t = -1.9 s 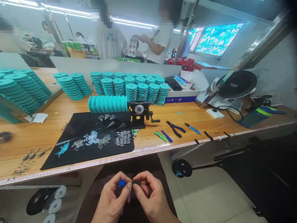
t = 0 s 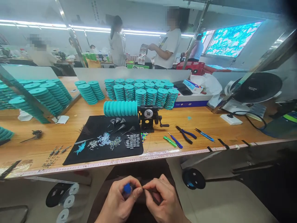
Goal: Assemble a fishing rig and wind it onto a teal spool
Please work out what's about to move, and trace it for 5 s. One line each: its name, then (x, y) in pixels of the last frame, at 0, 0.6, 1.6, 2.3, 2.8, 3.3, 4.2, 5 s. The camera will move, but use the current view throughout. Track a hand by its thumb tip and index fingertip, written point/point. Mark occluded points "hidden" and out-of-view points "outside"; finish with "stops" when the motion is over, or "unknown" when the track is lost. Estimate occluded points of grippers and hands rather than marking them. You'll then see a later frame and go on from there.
small blue-capped bottle: (127, 190) (94, 129) hidden (106, 140) stops
fishing line rig: (142, 188) (150, 171) (144, 180) (142, 179) (145, 180) (148, 176) (148, 171) (141, 177)
dark blue pick tool: (176, 141) (176, 141) (176, 141) (176, 141) (176, 141) (176, 141) (176, 141) (161, 150)
left hand: (142, 186)/(138, 195) (99, 130)/(97, 126) (109, 127)/(108, 124) (143, 177)/(142, 185) (143, 176)/(148, 190) (147, 181)/(148, 183) (142, 179)/(153, 178) (142, 176)/(143, 182)
right hand: (149, 191)/(146, 193) (152, 170)/(149, 173) (147, 179)/(145, 184) (143, 181)/(145, 192) (147, 174)/(146, 180) (151, 171)/(151, 177) (153, 177)/(149, 181) (162, 149)/(162, 152)

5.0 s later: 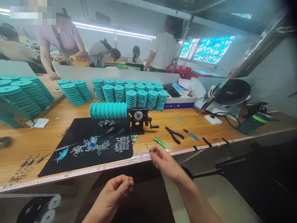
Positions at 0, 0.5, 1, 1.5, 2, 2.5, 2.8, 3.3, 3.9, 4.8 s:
fishing line rig: (129, 181) (130, 182) (126, 177) (127, 179) (124, 175) (126, 180) (127, 176) (125, 171) (124, 176) (126, 180)
dark blue pick tool: (151, 151) (139, 179) (130, 184) (129, 185) (127, 185) (127, 182) (127, 180) (127, 178) (130, 181) (133, 182)
left hand: (130, 180)/(132, 186) (128, 182)/(129, 187) (124, 181)/(125, 178) (126, 177)/(130, 176) (121, 180)/(125, 180) (125, 177)/(128, 182) (126, 174)/(124, 183) (122, 176)/(124, 174) (120, 176)/(122, 177) (124, 179)/(125, 185)
right hand: (151, 151)/(151, 154) (134, 183)/(132, 183) (132, 185)/(125, 173) (134, 187)/(127, 184) (130, 178)/(123, 182) (131, 185)/(126, 184) (136, 181)/(129, 182) (132, 175)/(125, 175) (128, 183)/(125, 187) (134, 185)/(131, 188)

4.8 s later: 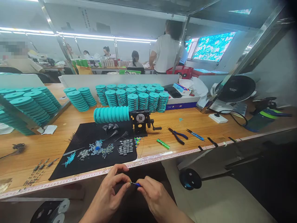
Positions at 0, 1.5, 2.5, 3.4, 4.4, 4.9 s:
fishing line rig: (130, 183) (137, 185) (139, 189) (146, 189) (141, 184) (139, 181)
dark blue pick tool: (137, 185) hidden (146, 200) (153, 185) (170, 140) (170, 140)
dark-handled pliers: (177, 134) (177, 134) (177, 134) (177, 134) (177, 133) (151, 193)
left hand: (129, 181)/(130, 187) (135, 183)/(138, 170) (138, 189)/(143, 178) (143, 191)/(144, 198) unknown
right hand: (139, 187)/(136, 190) (145, 193)/(138, 188) (150, 200)/(139, 190) (156, 181)/(150, 190) (176, 134)/(178, 135) (157, 197)/(158, 210)

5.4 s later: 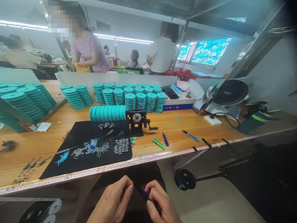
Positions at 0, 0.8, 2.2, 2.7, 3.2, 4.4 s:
fishing line rig: (134, 184) (138, 181) (138, 187) hidden hidden (129, 190)
dark-handled pliers: (144, 195) (145, 194) (173, 138) stops
light blue thread snips: (191, 136) (191, 136) (191, 136) (192, 135) (184, 133) (185, 135)
left hand: (133, 186)/(131, 197) (136, 184)/(137, 194) (140, 186)/(134, 199) unknown
right hand: (148, 200)/(151, 208) (149, 194)/(147, 210) (139, 184)/(139, 191) (188, 138)/(187, 139) (182, 135)/(184, 134) (130, 180)/(130, 183)

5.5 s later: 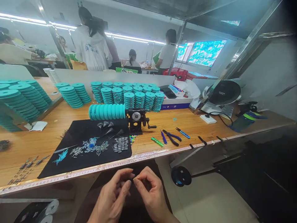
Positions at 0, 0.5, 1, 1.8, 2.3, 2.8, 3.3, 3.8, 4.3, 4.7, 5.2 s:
fishing line rig: (132, 179) (128, 180) (123, 182) (125, 187) (126, 190) (127, 191) (127, 190) (122, 183) (117, 177) (123, 172) (120, 175)
green lighter: (157, 142) (157, 142) (154, 144) (132, 178) (132, 188) (132, 188) (132, 189) (147, 157) (152, 147) (155, 140) (155, 140)
right hand: (136, 179)/(136, 186) (150, 153)/(150, 156) (152, 145)/(152, 145) (132, 179)/(130, 183) (133, 175)/(130, 201) unknown

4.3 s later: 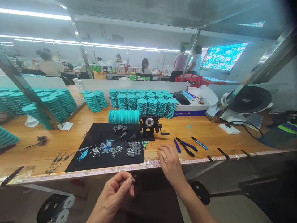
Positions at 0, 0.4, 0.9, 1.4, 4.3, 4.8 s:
fishing line rig: (133, 180) (138, 175) (136, 178) (138, 179) (98, 164) (102, 158)
green lighter: (165, 154) (168, 148) stops
left hand: (133, 177)/(133, 184) (136, 177)/(135, 182) (138, 181)/(139, 186) (137, 182)/(137, 185) (96, 163)/(97, 167) (100, 156)/(100, 162)
right hand: (160, 152)/(157, 151) (144, 174)/(141, 174) (139, 173)/(139, 177) (140, 175)/(139, 178) (129, 151)/(125, 151) (106, 147)/(110, 149)

